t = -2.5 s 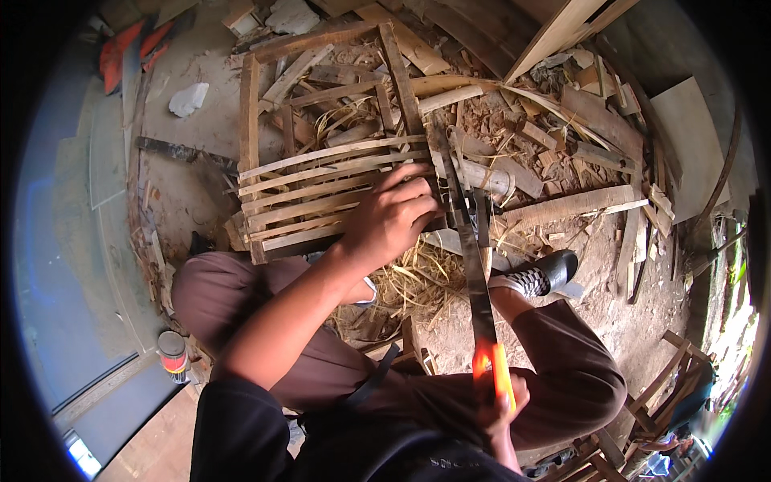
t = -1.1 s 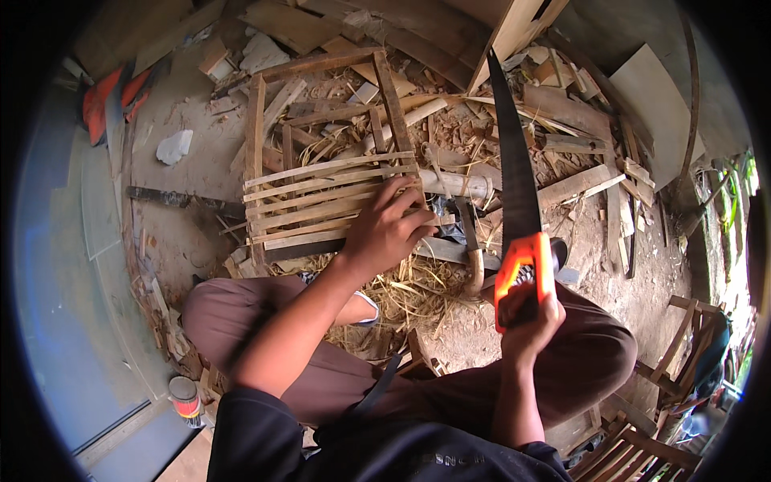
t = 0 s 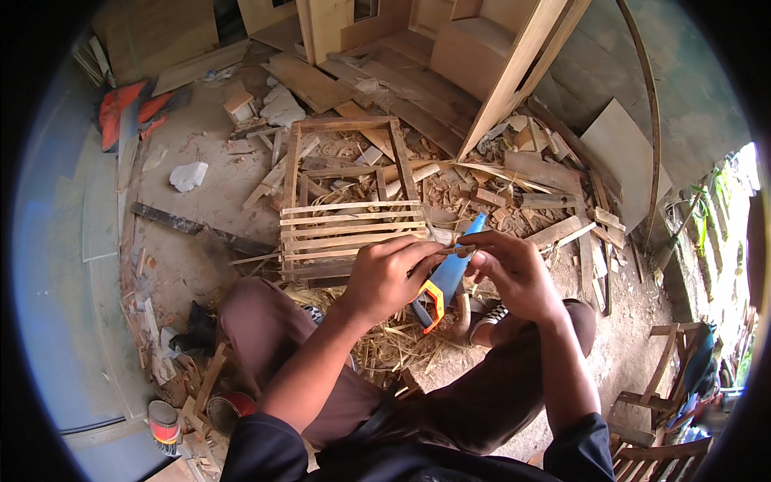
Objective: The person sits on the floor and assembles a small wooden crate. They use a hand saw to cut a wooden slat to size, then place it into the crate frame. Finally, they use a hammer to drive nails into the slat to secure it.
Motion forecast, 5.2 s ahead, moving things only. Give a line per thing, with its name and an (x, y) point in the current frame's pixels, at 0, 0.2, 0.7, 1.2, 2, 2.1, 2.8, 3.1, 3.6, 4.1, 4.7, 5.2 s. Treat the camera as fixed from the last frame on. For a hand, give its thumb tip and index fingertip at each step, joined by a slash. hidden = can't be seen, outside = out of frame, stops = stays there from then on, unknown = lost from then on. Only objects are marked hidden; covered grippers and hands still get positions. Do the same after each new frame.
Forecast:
thin wooden slat: (379, 253) (374, 255) (375, 258) (369, 253) (366, 256) (367, 250) (366, 252) (356, 257) (356, 260) (355, 260) (373, 253) (358, 262)
left hand: (438, 259)/(439, 247) (443, 259)/(442, 248) (440, 257)/(434, 246) (433, 261)/(424, 255) (431, 265)/(422, 259) (431, 264)/(423, 254) (430, 266)/(418, 256) (429, 260)/(418, 254) (428, 255)/(418, 251) (425, 255)/(417, 250) (433, 267)/(425, 253) (425, 252)/(421, 242)
right hand: (474, 249)/(467, 245) (469, 241)/(464, 255) (466, 234)/(461, 260) (447, 260)/(456, 269) (447, 256)/(456, 283) (451, 248)/(455, 284) (447, 251)/(449, 280) (443, 250)/(453, 262) (448, 251)/(450, 256) (446, 251)/(450, 259) (454, 246)/(457, 281) (445, 241)/(453, 252)

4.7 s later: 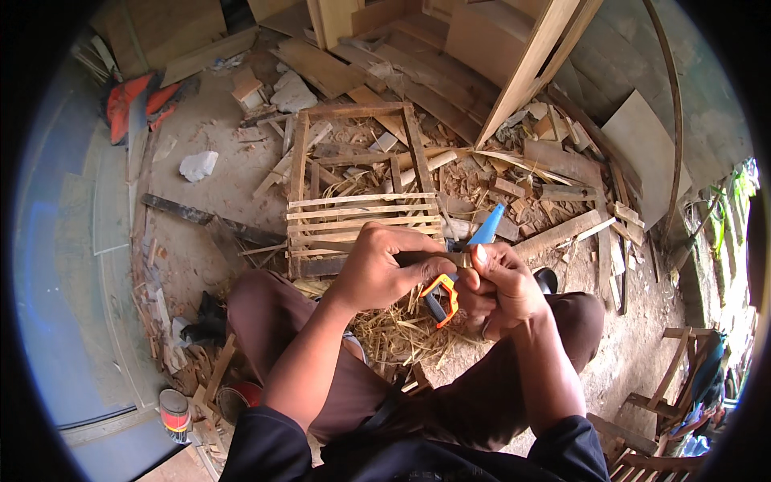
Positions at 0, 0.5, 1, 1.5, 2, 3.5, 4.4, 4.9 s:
thin wooden slat: (385, 253) (371, 261) (357, 260) (336, 232) (361, 158) (362, 189) (366, 188) (359, 185)
left hand: (449, 269)/(441, 254) (442, 251)/(437, 240) (429, 236)/(419, 231) (274, 194)/(240, 158) (280, 164)/(282, 157) (291, 193)/(289, 194) (290, 191)/(287, 191) (276, 184)/(272, 187)
right hand: (473, 248)/(474, 286) (463, 240)/(471, 252) (525, 218)/(517, 216) (429, 272)/(432, 237) (460, 157)/(460, 160) (437, 185)/(437, 179) (434, 182)/(435, 182) (464, 179)/(462, 178)

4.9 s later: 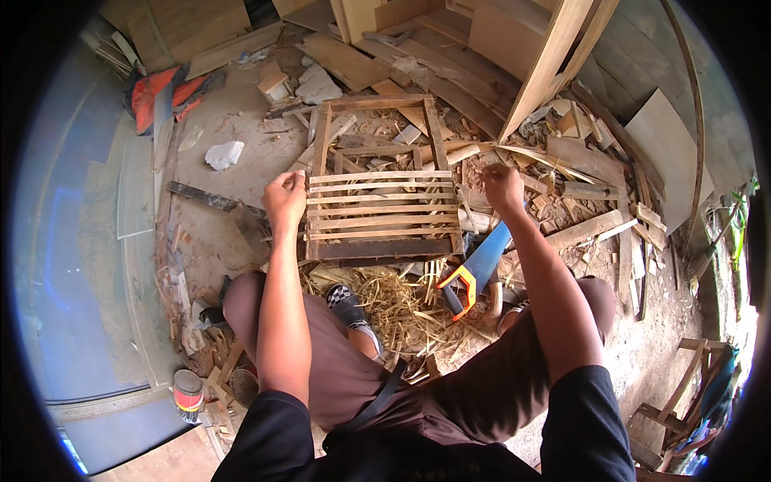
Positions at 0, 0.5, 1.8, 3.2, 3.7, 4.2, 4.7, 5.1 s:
hand saw with orange handle: (483, 261) (488, 256) (509, 239) (538, 248) stops
long knife with curved wooden handle: (496, 283) hidden hidden (493, 260) (517, 280) (509, 252) stops
black plastic bag: hidden hidden (469, 249) (479, 257) (489, 246) (481, 251) (487, 243) (477, 253)
left hand: (301, 171)/(298, 175) (249, 205)/(255, 205) (437, 291)/(431, 296) (473, 262)/(475, 258) (475, 266)/(469, 260) (469, 269)/(460, 266) (480, 247)/(475, 236) (499, 269)/(498, 259)
right hand: (487, 173)/(485, 172) (473, 263)/(474, 264) (478, 288)/(494, 278) (491, 289)/(494, 283) (501, 307)/(517, 299) (501, 263)/(501, 250) (490, 260)/(497, 253) (501, 256)/(497, 245)

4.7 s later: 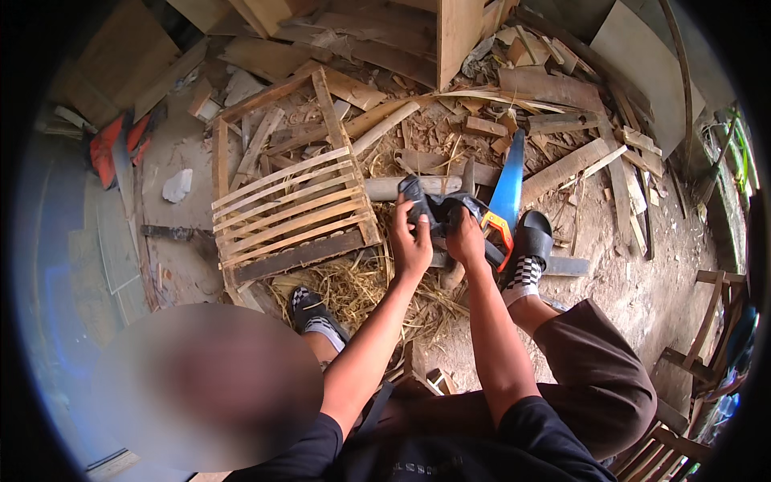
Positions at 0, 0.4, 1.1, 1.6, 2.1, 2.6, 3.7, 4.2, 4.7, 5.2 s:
black plastic bag: (438, 208) (432, 220) (425, 217) stops
left hand: (424, 218)/(416, 206) (447, 242)/(443, 229) (417, 227)/(407, 213) (412, 232)/(405, 207) (409, 222)/(406, 209) (408, 222)/(406, 208) (407, 219)/(407, 211) (424, 218)/(423, 218) (419, 217)/(419, 222) (415, 214)/(417, 225)
right hand: (449, 226)/(457, 216) (460, 219)/(454, 208) (445, 214)/(441, 203) (435, 234)/(430, 214) (433, 229)/(425, 212) (431, 221)/(428, 214) (428, 213)/(432, 221) stops

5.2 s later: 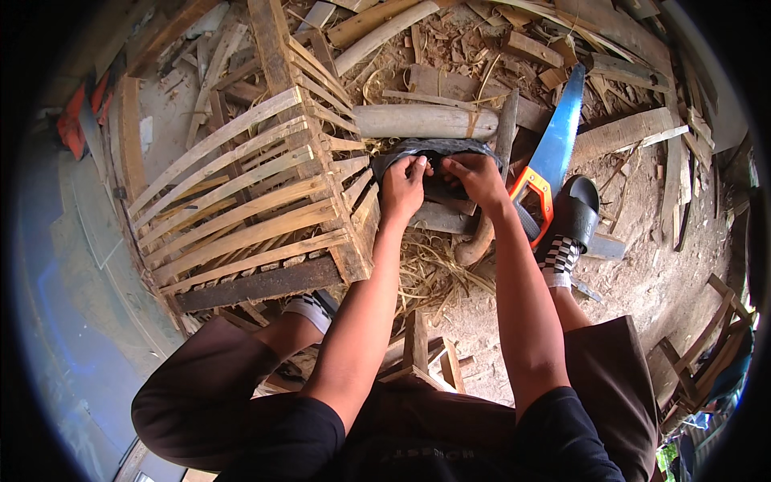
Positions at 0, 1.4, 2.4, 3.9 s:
small nail: (425, 161) (181, 43) (303, 62) (310, 79)
left hand: (423, 155)/(426, 168) (164, 63)/(198, 39) (289, 63)/(296, 49) (299, 86)/(307, 65)
right hand: (443, 160)/(443, 169) outside (326, 73)/(318, 59) (331, 93)/(320, 78)

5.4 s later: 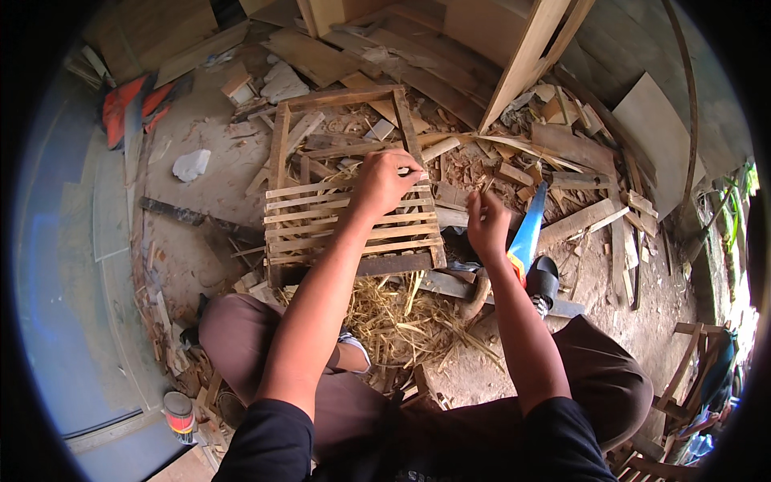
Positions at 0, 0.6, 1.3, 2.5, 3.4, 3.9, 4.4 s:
hammer with wooden handle: hidden hidden hidden hidden (418, 293) (458, 260) (573, 257)
small nail: (424, 174) (418, 175) (416, 170) (418, 173) (413, 174) (404, 173) (410, 164)
right hand: (465, 201)/(466, 208) (453, 281)/(453, 265) (433, 285)/(443, 285) (434, 284)/(447, 280) (409, 283)/(408, 293) (444, 273)/(441, 281) (565, 294)/(564, 301)

